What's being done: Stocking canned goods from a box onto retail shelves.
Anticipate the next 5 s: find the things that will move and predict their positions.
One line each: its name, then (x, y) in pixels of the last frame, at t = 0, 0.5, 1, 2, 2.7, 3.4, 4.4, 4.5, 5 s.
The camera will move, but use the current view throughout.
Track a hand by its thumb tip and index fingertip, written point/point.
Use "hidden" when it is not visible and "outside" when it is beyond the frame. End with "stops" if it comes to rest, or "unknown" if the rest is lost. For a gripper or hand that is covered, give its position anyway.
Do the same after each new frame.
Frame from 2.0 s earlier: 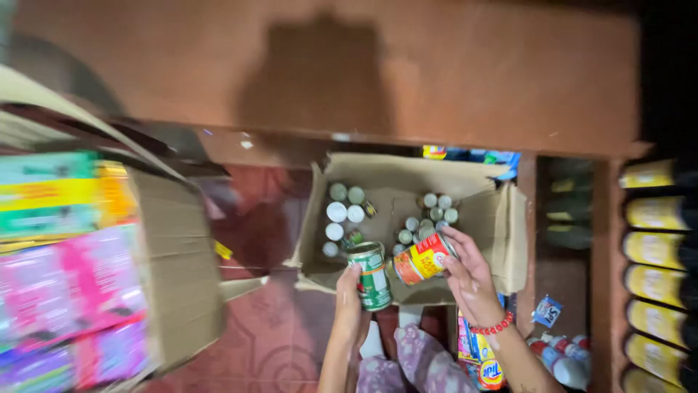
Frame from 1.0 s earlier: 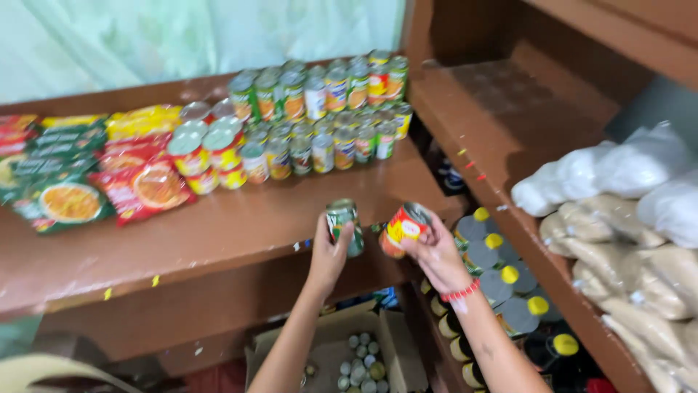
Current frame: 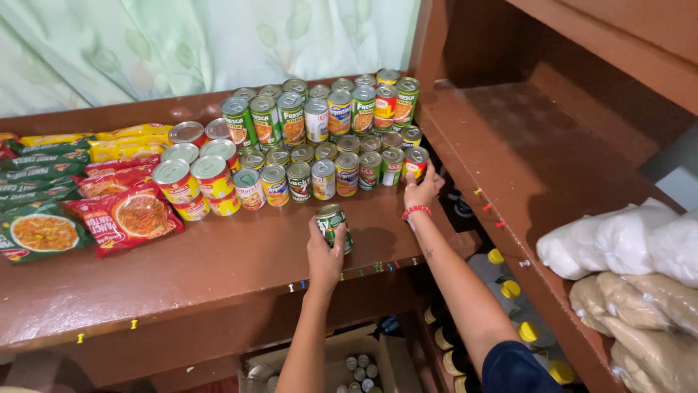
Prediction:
green Lucky 7 can: (333, 228) (332, 229) (333, 227) (335, 229) (255, 144) (241, 145) (410, 181) stops
left hand: (342, 226)/(323, 214) (341, 225)/(322, 213) (321, 233)/(313, 210) (271, 244)/(269, 216) (264, 242)/(246, 207) (263, 244)/(242, 207) (259, 242)/(245, 208) (255, 240)/(245, 209) (242, 297)/(237, 276)
right hand: (409, 174)/(428, 159) (394, 185)/(403, 169) (345, 225)/(341, 212) (330, 242)/(337, 208) (248, 161)/(258, 135) (236, 162)/(246, 131) (406, 192)/(422, 170) (409, 193)/(417, 172) (419, 206)/(424, 187)

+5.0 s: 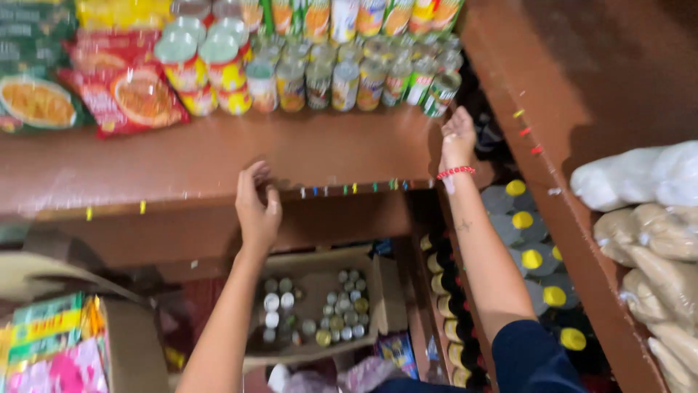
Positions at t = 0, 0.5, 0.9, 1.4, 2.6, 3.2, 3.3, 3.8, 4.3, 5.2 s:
red and yellow CDO can: hidden hidden (332, 277) (332, 277) (331, 277) (309, 305) (298, 302) (283, 307) (278, 304) (229, 346)
red Hunt's beans can: hidden hidden hidden (329, 296) (329, 296) (329, 296) (329, 296) (328, 296) (323, 296) (283, 331)
left hand: (267, 187)/(264, 165) (258, 326)/(261, 311) (260, 387)/(258, 378) (286, 337)/(287, 330) (293, 320)/(294, 313) (305, 318)/(298, 293) (306, 319)/(303, 299) (295, 325)/(284, 316) (293, 318)/(281, 311) (229, 353)/(233, 333)
right hand: (448, 126)/(458, 106) (366, 283)/(358, 272) (332, 344)/(323, 337) (349, 324)/(342, 318) (340, 291)/(336, 282) (321, 322)/(323, 299) (316, 325)/(316, 303) (325, 306)/(322, 296) (326, 303)/(323, 291) (300, 322)/(289, 318)

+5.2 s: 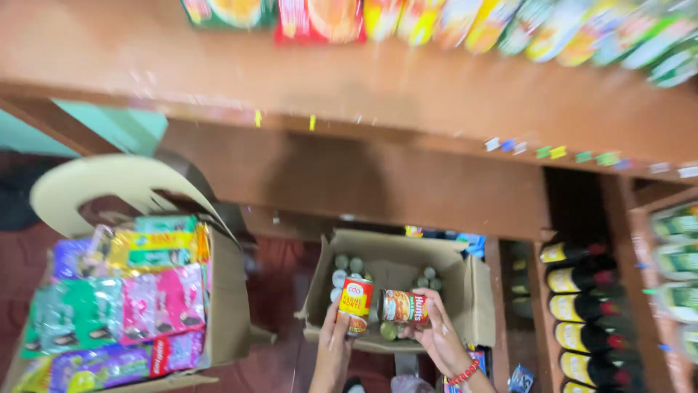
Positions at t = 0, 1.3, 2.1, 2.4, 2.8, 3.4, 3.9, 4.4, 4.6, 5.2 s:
red and yellow CDO can: (354, 306) (499, 64) (514, 63) (516, 65) (498, 65) (545, 30) outside outside outside hidden
red Hunt's beans can: (405, 307) (668, 79) outside outside outside outside outside outside outside hidden
left hand: (345, 314)/(345, 294) (520, 83)/(487, 46) (527, 92)/(498, 45) (526, 95)/(503, 46) (516, 92)/(484, 53) (508, 75)/(486, 4) (483, 72)/(473, 15) (480, 77)/(473, 21) (474, 72)/(473, 25) (423, 244)/(428, 228)
right hand: (433, 301)/(414, 294) (672, 89)/outside outside outside outside (537, 56)/(564, 12) outside outside (552, 12)/outside (501, 228)/(493, 228)

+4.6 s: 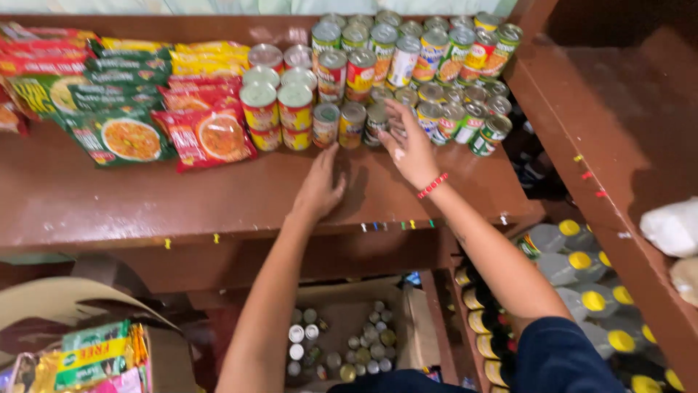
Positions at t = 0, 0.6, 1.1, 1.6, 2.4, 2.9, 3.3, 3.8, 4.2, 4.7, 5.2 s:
green Lucky 7 can: hidden hidden (348, 340) (348, 340) (348, 336) (330, 360) (318, 354) (317, 353) (318, 351) (292, 371) (307, 374)
green Lucky 7 can: hidden hidden hidden (364, 326) (364, 326) (364, 326) (364, 326) (361, 325) (344, 337) (320, 362) (351, 390)
left hand: (343, 175)/(334, 142) (330, 318)/(331, 305) outside (317, 373)/(319, 365) (326, 364)/(317, 346) (331, 361)/(323, 351) (321, 354)/(311, 351) (320, 353)/(309, 351) (320, 350)/(310, 347) (295, 372)/(284, 363) (303, 375)/(298, 358)
right hand: (380, 136)/(389, 102) (386, 292)/(378, 295) (365, 385)/(354, 379) (376, 358)/(370, 354) (353, 347)/(344, 341) (346, 363)/(335, 351) (366, 331)/(371, 320) (365, 332)/(362, 319) (349, 345)/(352, 331) (330, 368)/(330, 344) (373, 371)/(357, 345)

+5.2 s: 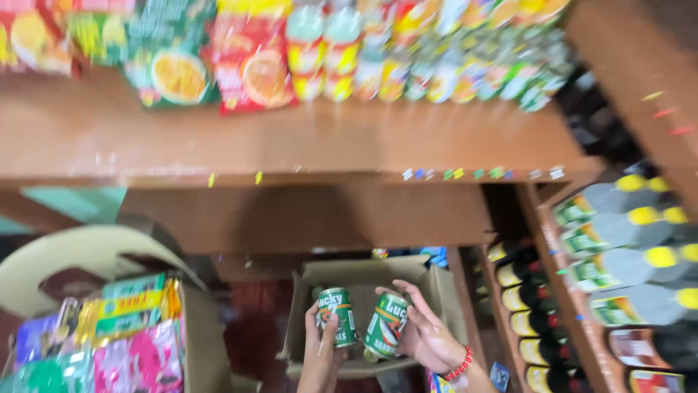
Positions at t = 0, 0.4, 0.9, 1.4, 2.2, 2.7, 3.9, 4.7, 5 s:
green Lucky 7 can: (337, 317) (449, 189) (423, 101) (426, 95) (425, 95) (424, 100) (471, 9) (477, 12) hidden
green Lucky 7 can: (387, 324) (484, 230) (486, 64) (438, 16) (432, 16) (429, 24) (429, 24) (429, 24) hidden
left hand: (333, 315)/(327, 301) (425, 198)/(398, 172) (412, 111)/(385, 94) (417, 109)/(387, 92) (419, 110)/(387, 90) (421, 113)/(384, 87) (418, 125)/(400, 95) (421, 172)/(416, 147) (349, 306)/(354, 281)
right hand: (413, 304)/(393, 283) (506, 241)/(493, 201) (480, 79)/(505, 31) (429, 28)/outside (426, 25)/outside (413, 112)/(405, 90) (451, 26)/outside (482, 136)/(497, 120) (419, 265)/(420, 258)

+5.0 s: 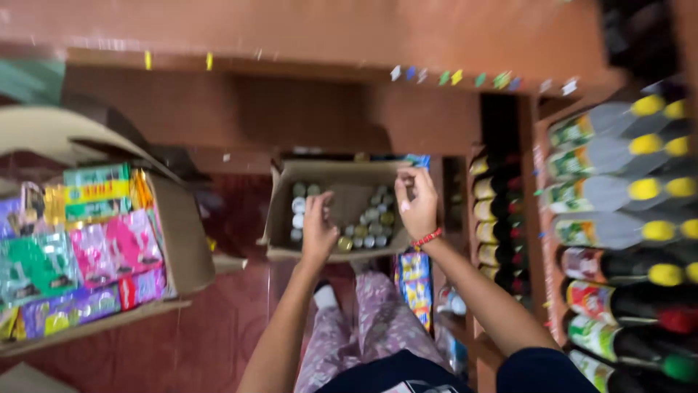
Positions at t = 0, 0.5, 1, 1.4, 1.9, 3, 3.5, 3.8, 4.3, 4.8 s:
green Lucky 7 can: hidden (370, 196) (370, 196) (367, 195) (364, 194) (336, 213) (332, 210) (322, 214) (289, 231) (356, 201)
red and yellow CDO can: hidden (379, 189) (379, 189) (379, 189) (379, 189) (380, 190) (363, 197) (355, 208) (331, 223) (397, 206)
left hand: (324, 214)/(330, 191) (306, 263)/(313, 246) (324, 231)/(328, 219) (326, 224)/(333, 215) (329, 222)/(334, 215) (331, 215)/(338, 218) (329, 213)/(334, 213) (318, 218)/(323, 217) (279, 226)/(299, 222) (342, 189)/(358, 178)
right hand: (399, 180)/(401, 173) (369, 243)/(365, 235) (380, 224)/(376, 216) (372, 207)/(373, 199) (365, 207)/(364, 197) (382, 202)/(380, 196) (367, 207)/(367, 198) (365, 214)/(368, 217) (348, 236)/(354, 195) (382, 218)/(407, 164)

